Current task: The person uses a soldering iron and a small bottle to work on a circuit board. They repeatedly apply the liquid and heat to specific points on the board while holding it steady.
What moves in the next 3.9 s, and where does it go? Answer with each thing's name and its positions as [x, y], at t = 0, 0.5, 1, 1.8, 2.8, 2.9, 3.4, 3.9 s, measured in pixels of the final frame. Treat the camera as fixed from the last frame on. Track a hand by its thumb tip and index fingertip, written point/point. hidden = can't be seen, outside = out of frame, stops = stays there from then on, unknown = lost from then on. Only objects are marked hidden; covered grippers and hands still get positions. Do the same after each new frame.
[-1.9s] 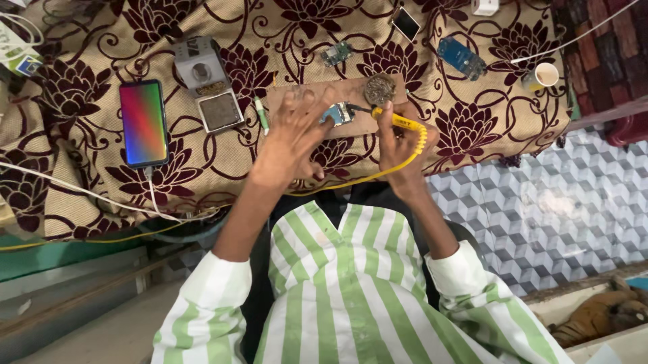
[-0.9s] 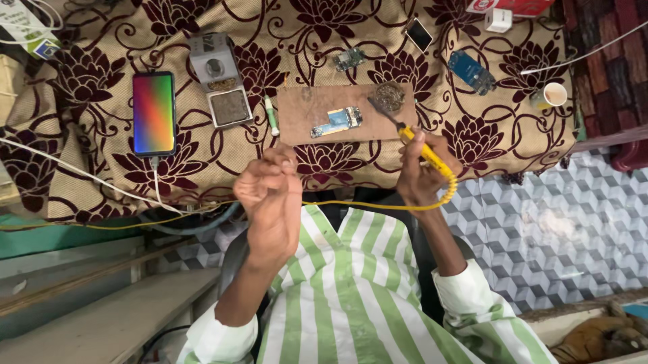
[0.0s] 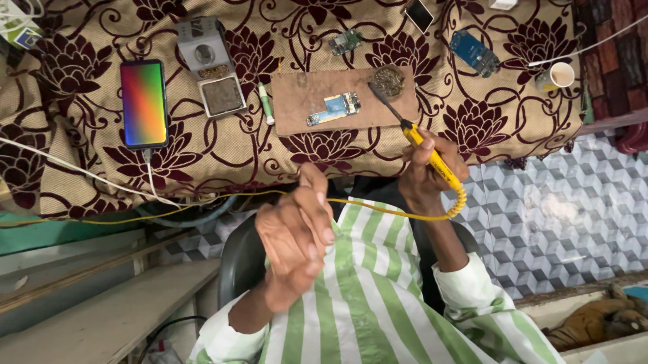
yellow soldering iron: [420, 140] [421, 143] [423, 146] [421, 147] [456, 132] [453, 129] [458, 119] [446, 118]
left hand: [321, 265]/[310, 249] [345, 287]/[332, 275] [339, 263]/[331, 248] [390, 265]/[378, 252] [267, 132]/[259, 133] [270, 136]/[266, 125] [255, 132]/[260, 119] [252, 121]/[274, 98]
right hand: [426, 140]/[424, 134] [433, 147]/[427, 141] [436, 150]/[430, 143] [437, 152]/[430, 144] [472, 137]/[466, 130] [472, 133]/[467, 127] [475, 127]/[472, 119] [451, 134]/[459, 118]

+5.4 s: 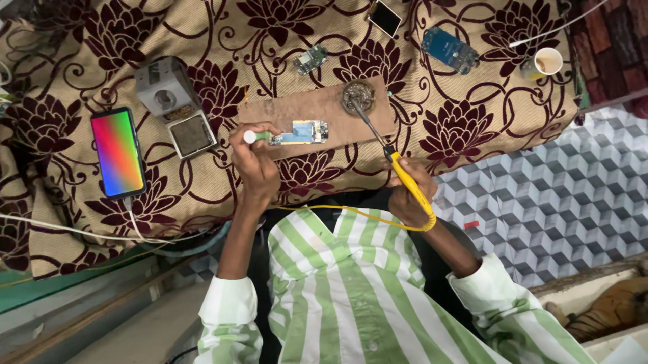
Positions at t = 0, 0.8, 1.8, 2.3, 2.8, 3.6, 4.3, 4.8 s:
yellow soldering iron: [400, 169] [389, 169] [406, 140] [405, 131] [421, 135] [387, 186] [404, 165] [401, 166]
slim green tube with white cap: [258, 136] [266, 131] [277, 144] [275, 141] [277, 146] [282, 148] stops
left hand: [259, 140]/[261, 130] [265, 131]/[271, 127] [277, 140]/[280, 133] [280, 139]/[278, 135] [284, 142]/[281, 139] [287, 145]/[282, 145] [291, 144]/[280, 147] [292, 145]/[277, 148]
right hand: [400, 171]/[401, 163] [391, 182]/[395, 167] [406, 146]/[410, 132] [409, 137]/[411, 125] [438, 140]/[428, 130] [393, 199]/[396, 184] [422, 169]/[415, 160] [416, 169]/[411, 158]

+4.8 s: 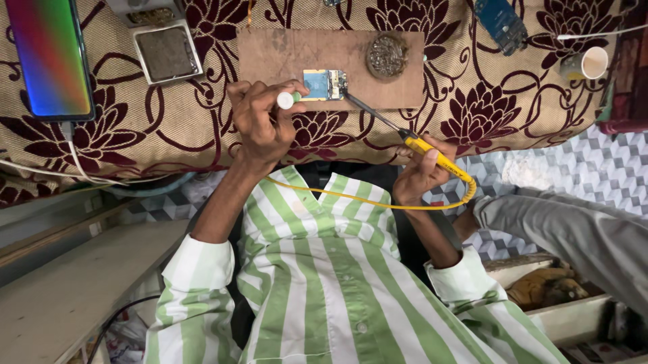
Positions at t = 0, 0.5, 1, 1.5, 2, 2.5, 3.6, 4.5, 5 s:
yellow soldering iron: [418, 145] [418, 148] [415, 142] [414, 105] [396, 109] [502, 152] [481, 203] [459, 201] [462, 213]
long circuit board with light blue shield: [316, 86] [318, 87] [319, 79] [325, 85] [319, 85] [348, 94] [373, 74] [333, 80] [346, 42]
slim green tube with white cap: [290, 99] [294, 100] [291, 97] [295, 81] [255, 87] [369, 32] [355, 30] [325, 61] outside
left hand: [302, 92]/[283, 94] [303, 91]/[288, 94] [293, 90]/[285, 92] [303, 79]/[290, 88] [264, 87]/[258, 78] [358, 41]/[366, 23] [352, 38]/[356, 28] [321, 67]/[319, 61] [332, 6]/outside
right hand: [436, 153]/[431, 138] [432, 154]/[430, 140] [420, 146]/[423, 136] [412, 103]/[411, 102] [395, 109]/[396, 109] [522, 165]/[510, 161] [504, 227]/[493, 205] [481, 222]/[469, 205] [482, 236]/[475, 216]

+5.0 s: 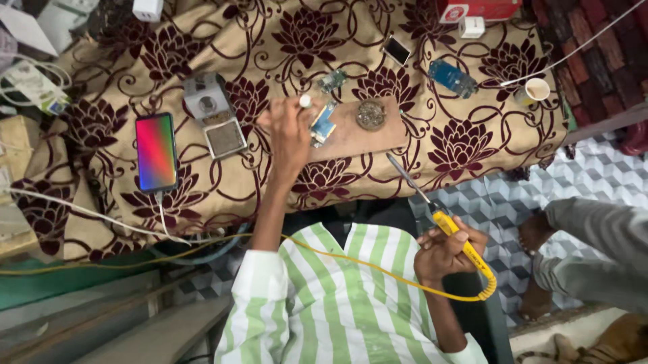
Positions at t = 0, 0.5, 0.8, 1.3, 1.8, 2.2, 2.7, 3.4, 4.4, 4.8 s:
yellow soldering iron: [444, 222] [442, 219] [426, 204] [434, 198] [424, 147] [399, 134] [400, 152] stops
long circuit board with light blue shield: [322, 125] [311, 128] [312, 134] [311, 134] [309, 132] [307, 133] [307, 133] [306, 129] [305, 132] [306, 136]
slim green tube with white cap: [306, 103] [299, 109] [269, 118] [268, 127] [261, 130] [262, 134] [263, 136] [255, 132] [285, 120] [272, 129]
left hand: [307, 108]/[305, 102] [299, 113]/[303, 112] [265, 122]/[266, 115] [265, 129]/[268, 126] [261, 137]/[258, 127] [261, 145]/[264, 131] [261, 144]/[262, 129] [257, 147]/[255, 129] [280, 131]/[288, 114] [273, 128]/[275, 122]
right hand: [465, 235]/[460, 224] [462, 233]/[459, 223] [442, 213]/[439, 205] [450, 203]/[445, 196] [429, 147]/[429, 144] [401, 131]/[400, 135] [417, 148]/[408, 152] [418, 146]/[401, 147] stops

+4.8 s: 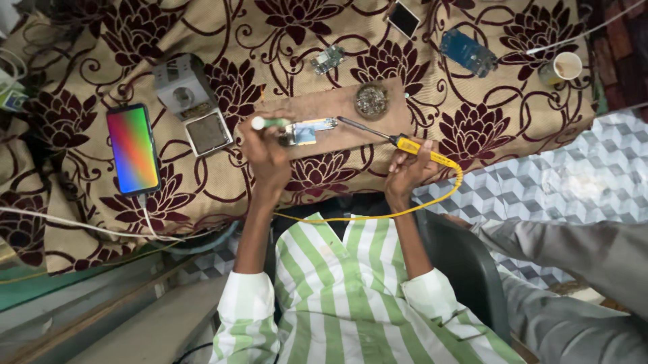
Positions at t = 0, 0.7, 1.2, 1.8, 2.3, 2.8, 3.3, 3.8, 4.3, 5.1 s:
yellow soldering iron: [408, 146] [409, 147] [409, 145] [406, 145] [408, 146] [396, 146] [410, 138] [427, 125] [421, 131] [398, 142]
right hand: [431, 144]/[413, 144] [432, 146]/[415, 147] [431, 145]/[416, 148] [427, 142]/[417, 147] [429, 142]/[416, 151] [419, 141]/[406, 151] [438, 133]/[421, 139] [451, 124]/[436, 128] [448, 127]/[431, 132] [420, 135]/[407, 143]

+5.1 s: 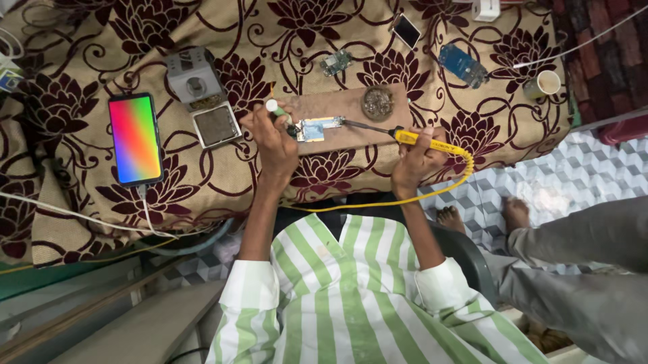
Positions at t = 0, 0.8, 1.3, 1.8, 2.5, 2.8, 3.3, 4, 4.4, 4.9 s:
yellow soldering iron: [407, 136] [392, 120] [390, 111] [390, 108] [429, 127] [427, 125] [439, 144] [416, 142] stops
slim green tube with white cap: [276, 109] [279, 113] [285, 118] [272, 124] [270, 130] [271, 128] [270, 128] [285, 144] [280, 137] [282, 137]
left hand: [280, 115]/[282, 107] [280, 118]/[283, 108] [278, 134]/[282, 113] [277, 132]/[266, 122] [271, 132]/[272, 127] [273, 133]/[271, 125] [270, 133]/[265, 121] [284, 141]/[286, 137] [278, 143]/[279, 130] [278, 142]/[281, 131]
right hand: [429, 129]/[415, 137] [400, 108]/[401, 124] [391, 98]/[393, 115] [374, 104]/[393, 104] [444, 123]/[433, 127] [445, 123]/[434, 126] [469, 141]/[449, 144] [440, 138]/[423, 139] stops

